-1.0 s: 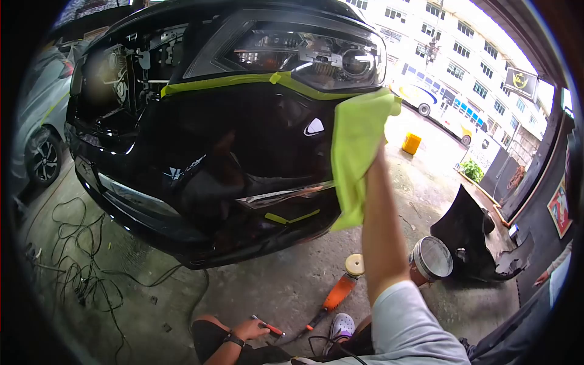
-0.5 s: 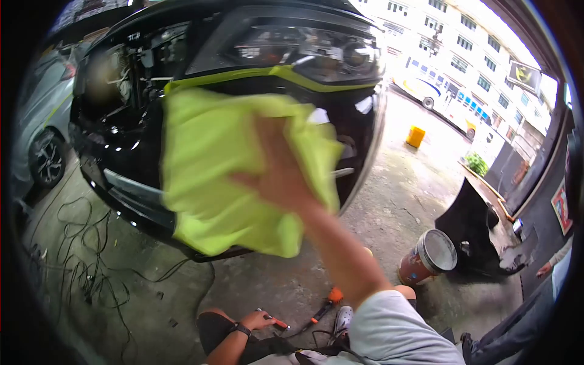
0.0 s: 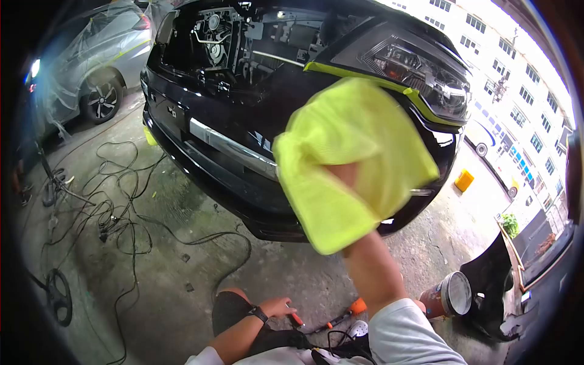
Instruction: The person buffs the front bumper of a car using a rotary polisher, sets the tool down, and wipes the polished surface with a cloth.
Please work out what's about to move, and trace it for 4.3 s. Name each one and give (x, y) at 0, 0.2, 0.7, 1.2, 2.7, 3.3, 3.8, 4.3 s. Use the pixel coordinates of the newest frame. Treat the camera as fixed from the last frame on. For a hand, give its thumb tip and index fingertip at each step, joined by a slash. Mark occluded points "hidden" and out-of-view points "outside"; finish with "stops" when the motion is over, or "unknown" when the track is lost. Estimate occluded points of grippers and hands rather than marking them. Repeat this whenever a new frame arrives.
yellow-green microfiber cloth: (351, 162) (295, 200) (294, 241) (349, 250) hidden (278, 330) hidden hidden
right hand: (300, 156)/(307, 125) (288, 205)/(273, 176) (282, 220)/(281, 203) (348, 239)/(357, 228) unknown

